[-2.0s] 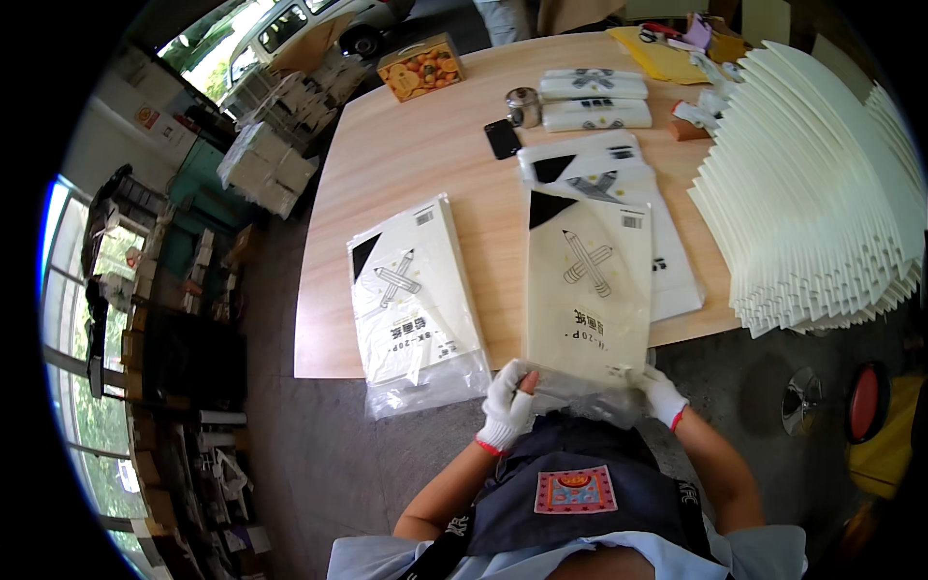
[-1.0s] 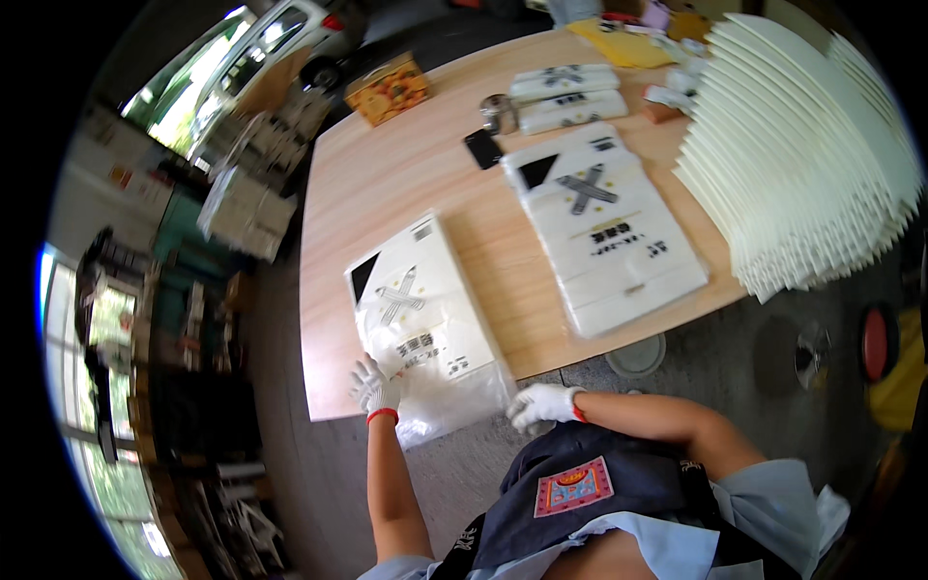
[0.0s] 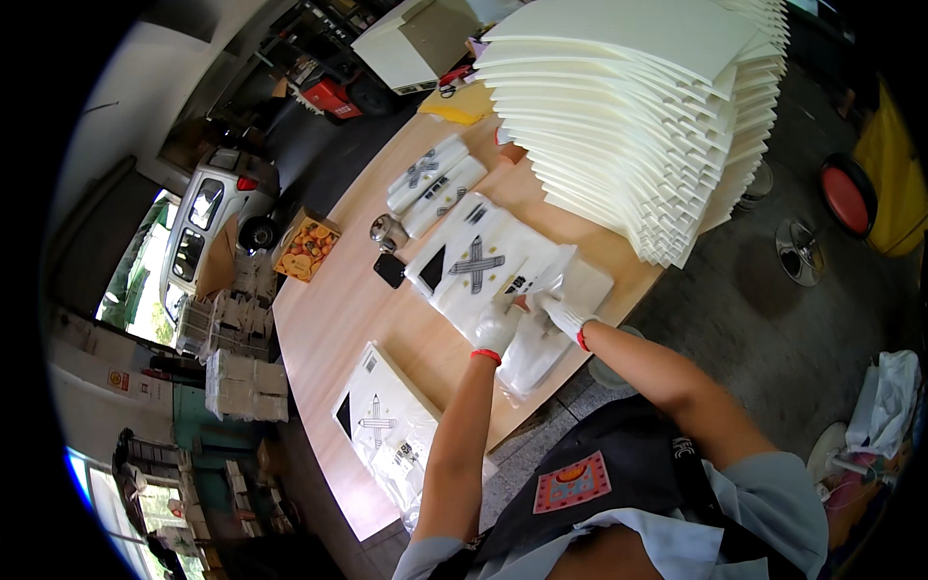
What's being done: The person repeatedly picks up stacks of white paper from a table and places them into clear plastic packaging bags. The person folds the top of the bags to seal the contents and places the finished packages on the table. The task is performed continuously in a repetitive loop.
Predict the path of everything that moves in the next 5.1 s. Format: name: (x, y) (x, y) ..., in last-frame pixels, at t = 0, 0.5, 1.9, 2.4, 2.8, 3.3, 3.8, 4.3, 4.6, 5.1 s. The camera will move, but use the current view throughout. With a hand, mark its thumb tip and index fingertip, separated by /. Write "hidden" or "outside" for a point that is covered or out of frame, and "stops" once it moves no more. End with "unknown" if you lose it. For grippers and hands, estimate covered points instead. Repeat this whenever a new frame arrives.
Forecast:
clear plastic bag with pencil print: (496, 283) (491, 284) (516, 357) (486, 292) (466, 302) (483, 308) (497, 325) (519, 371) (519, 354) (404, 410)
stack of white paper sheets: (631, 32) (631, 32) (582, 174) (620, 271) (596, 326) (541, 299) (545, 355) (530, 364) (519, 336) (418, 393)
left hand: (511, 301)/(514, 302) (476, 272)/(476, 265) (480, 215)/(496, 183) (526, 312)/(475, 285) (539, 348)/(544, 331) (606, 348)/(621, 330) (528, 418)/(524, 418) (558, 475)/(551, 476) (545, 474)/(540, 474) (438, 480)/(447, 477)
right hand: (537, 301)/(538, 310) (486, 302)/(490, 298) (712, 141)/(686, 107) (655, 330)/(655, 307) (615, 340)/(617, 332) (558, 334)/(555, 312) (608, 334)/(613, 324) (641, 421)/(651, 414) (667, 393)/(679, 393) (537, 405)/(534, 407)

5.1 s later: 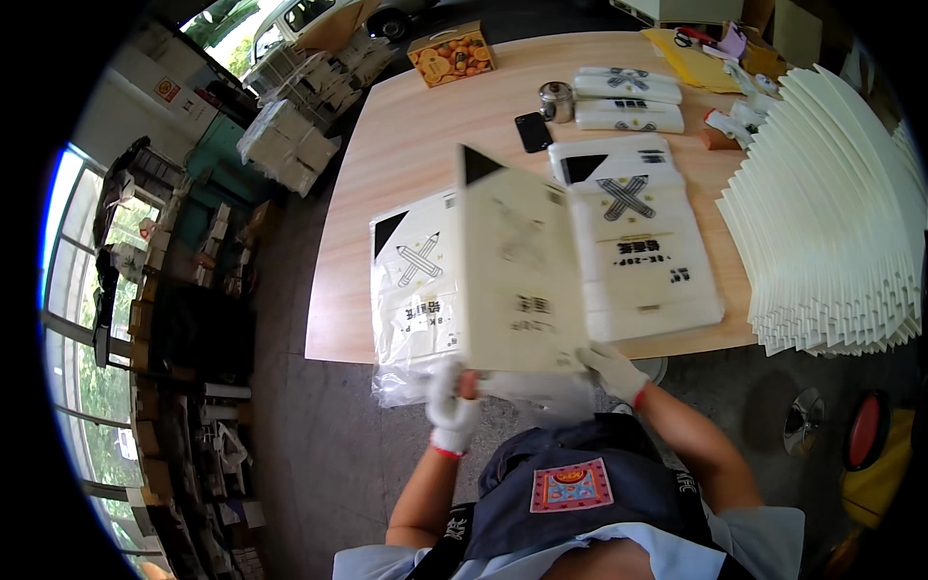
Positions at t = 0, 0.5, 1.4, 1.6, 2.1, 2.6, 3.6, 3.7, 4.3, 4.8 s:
clear plastic bag with pencil print: (522, 283) (439, 284) (454, 293) stops
stack of white paper sheets: (522, 268) (438, 266) (443, 277) stops
clear plastic bag with pencil print: (638, 239) (638, 239) (639, 227) (646, 238) (673, 240) (696, 269) (696, 269) (696, 269) (664, 241) (669, 247)
stack of white paper sheets: (867, 152) (867, 152) (867, 152) (867, 152) (867, 152) (889, 189) (822, 282) (811, 281) (696, 339) (662, 297)
left hand: (464, 365)/(471, 367) (392, 341)/(377, 332) (648, 247)/(643, 256) (635, 184)/(635, 178) (660, 226)/(664, 215) (813, 210)/(804, 190) (742, 396)/(783, 330) (731, 412)/(774, 343) (669, 307)/(682, 290) (694, 343)/(713, 336)
right hand: (582, 355)/(574, 352) (494, 361)/(502, 359) (658, 266)/(648, 274) (663, 294)/(664, 305) (646, 272)/(642, 257) (907, 277)/(913, 269) (783, 359)/(797, 333) (780, 359)/(785, 343) (711, 358)/(713, 350) (662, 336)/(672, 314)

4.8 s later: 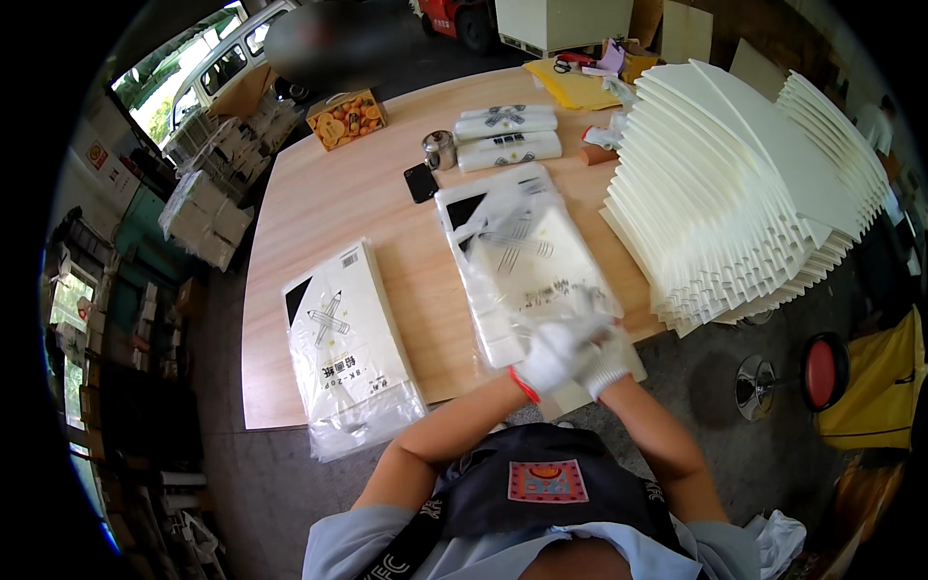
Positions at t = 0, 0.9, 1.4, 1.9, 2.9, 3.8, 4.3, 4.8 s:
clear plastic bag with pencil print: (534, 264) (534, 347) (516, 333) (493, 346) (360, 345) stops
stack of white paper sheets: (558, 312) (534, 343) (516, 324) (495, 330) (354, 334) stops
clear plastic bag with pencil print: (486, 196) (486, 196) (486, 196) (486, 196) (486, 196) (531, 268) (512, 268) (533, 286)
left hand: (591, 345)/(607, 334) (478, 445)/(466, 446) (445, 405)/(436, 411) (459, 393)/(450, 385) (465, 331)/(473, 322) (493, 201)/(495, 188) (522, 240)/(524, 227) (530, 264)/(537, 254)
right hand: (564, 347)/(569, 325) (605, 434)/(612, 430) (577, 381)/(574, 386) (574, 380)/(566, 380) (517, 404)/(514, 401) (554, 317)/(561, 324) (548, 300)/(542, 313) (592, 325)/(599, 317)

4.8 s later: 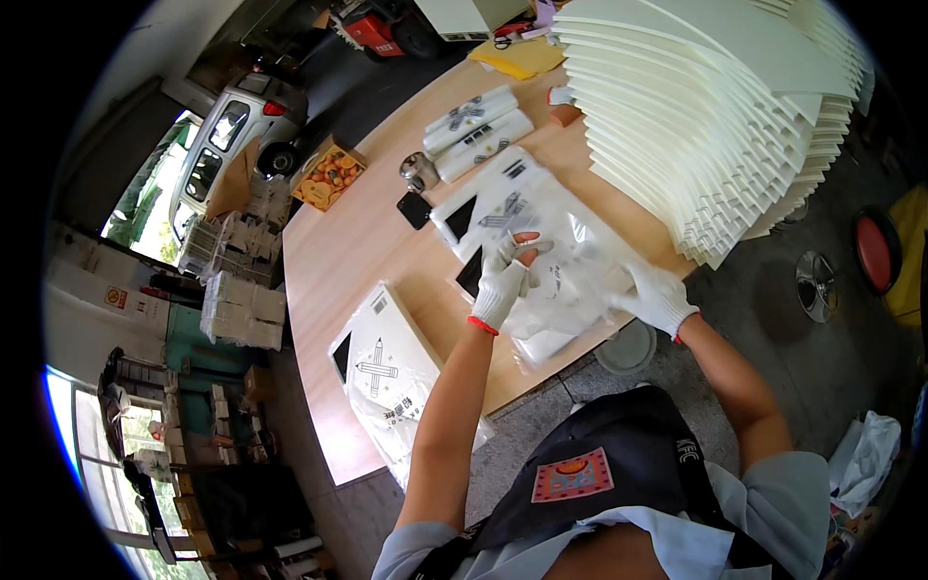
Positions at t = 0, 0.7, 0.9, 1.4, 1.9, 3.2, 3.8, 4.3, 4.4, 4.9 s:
clear plastic bag with pencil print: (548, 268) (530, 265) (539, 287) (539, 287) (539, 287) (542, 276) (540, 324) (544, 330) (546, 312) (544, 326)
stack of white paper sheets: (740, 36) (740, 36) (742, 30) (765, 94) (674, 173) (564, 284) (545, 352) (539, 332) (539, 305) (539, 314)
left hand: (531, 250)/(536, 238) (514, 224)/(496, 181) (572, 160)/(561, 124) (674, 96)/(684, 102) (678, 351)/(656, 266) (639, 338)/(665, 322) (513, 409)/(509, 419) (542, 426)/(531, 426) (531, 407)/(520, 408) (530, 459)/(522, 461)
right hand: (616, 289)/(623, 277) (720, 194)/(715, 173) (774, 80)/(779, 80) (779, 189)/(783, 126) (649, 303)/(652, 251) (574, 304)/(573, 274) (635, 375)/(622, 336) (638, 394)/(631, 377) (648, 356)/(645, 339) (629, 337)/(628, 341)

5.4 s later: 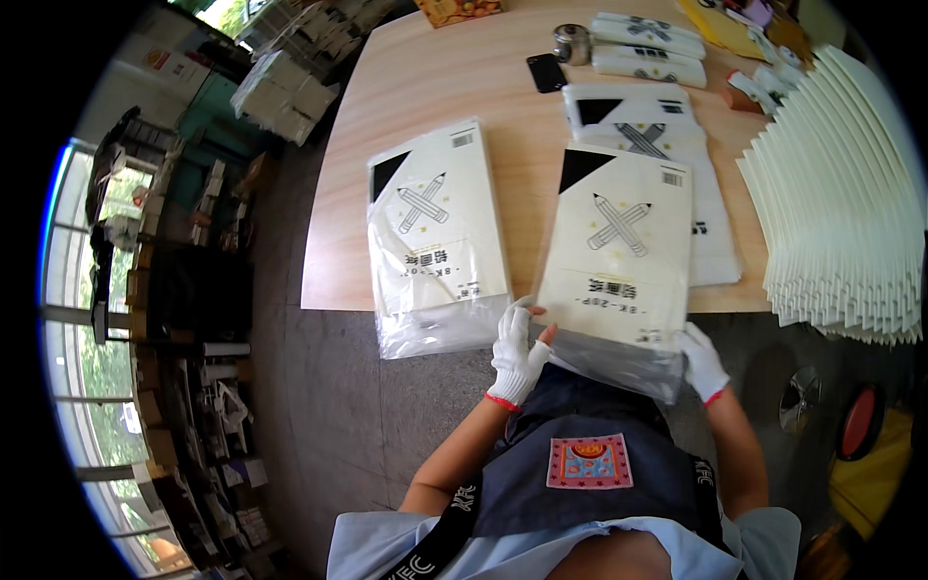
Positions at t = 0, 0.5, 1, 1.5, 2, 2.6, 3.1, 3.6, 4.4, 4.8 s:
clear plastic bag with pencil print: (615, 265) (507, 234) (427, 238) (474, 237) stops
stack of white paper sheets: (618, 246) (506, 213) (429, 219) (453, 218) stops
clear plastic bag with pencil print: (645, 141) (645, 141) (645, 141) (659, 190) (666, 194) (669, 195) (685, 225) (685, 225) (685, 225) (678, 220)
stack of white paper sheets: (884, 130) (884, 130) (884, 130) (884, 130) (884, 130) (884, 130) (884, 130) hidden (809, 299) (694, 291)
left hand: (547, 323)/(533, 308) (450, 309)/(434, 271) (400, 303)/(384, 281) (666, 266)/(657, 250) (664, 230)/(660, 231) (681, 175)/(690, 166) (717, 165)/(732, 125) (898, 215)/(894, 231) (723, 357)/(757, 302) (692, 203)/(695, 173)
right hand: (677, 333)/(668, 324) (610, 300)/(603, 291) (511, 338)/(512, 326) (659, 360)/(658, 350) (688, 285)/(674, 283) (666, 210)/(664, 204) (867, 302)/(872, 281) unknown

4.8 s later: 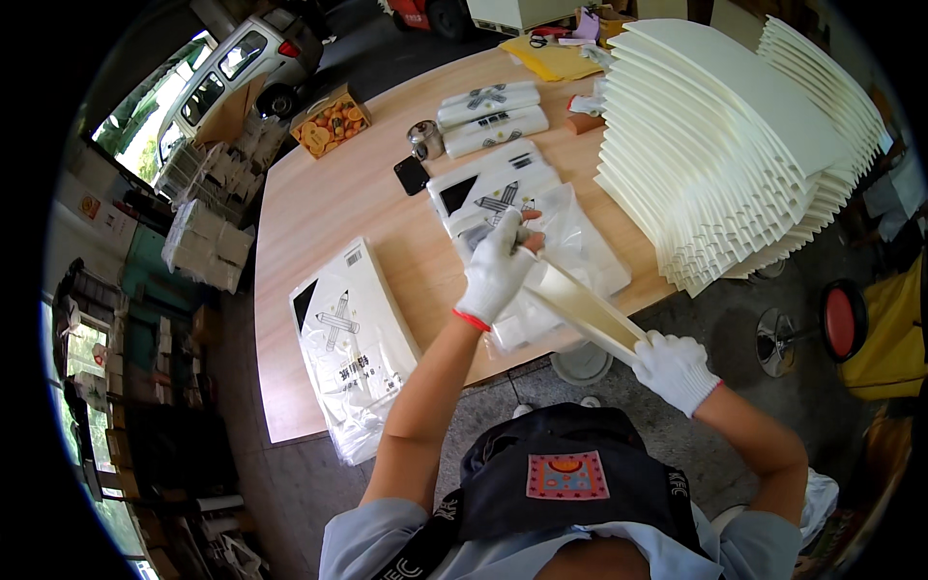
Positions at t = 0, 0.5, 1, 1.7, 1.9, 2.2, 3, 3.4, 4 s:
clear plastic bag with pencil print: (539, 261) (576, 265) (530, 266) (549, 341) (542, 306) (534, 300) (506, 311) (349, 346) (359, 348)
stack of white paper sheets: (587, 312) (596, 314) (565, 303) (548, 333) (541, 296) (533, 290) (503, 296) (341, 328) (354, 332)
left hand: (539, 243)/(533, 216) (596, 375)/(595, 364) (575, 337)/(586, 316) (499, 460)/(492, 457) (497, 397)/(492, 397) (484, 392)/(482, 390) (456, 374)/(459, 373) (319, 417)/(320, 419) (542, 305)/(537, 300)
right hand: (639, 364)/(652, 356) (623, 307)/(609, 303) (573, 369)/(579, 341) (633, 430)/(618, 391) (630, 367)/(622, 345) (635, 346)/(635, 339) (572, 363)/(561, 357) (409, 356)/(409, 358) (534, 379)/(532, 375)

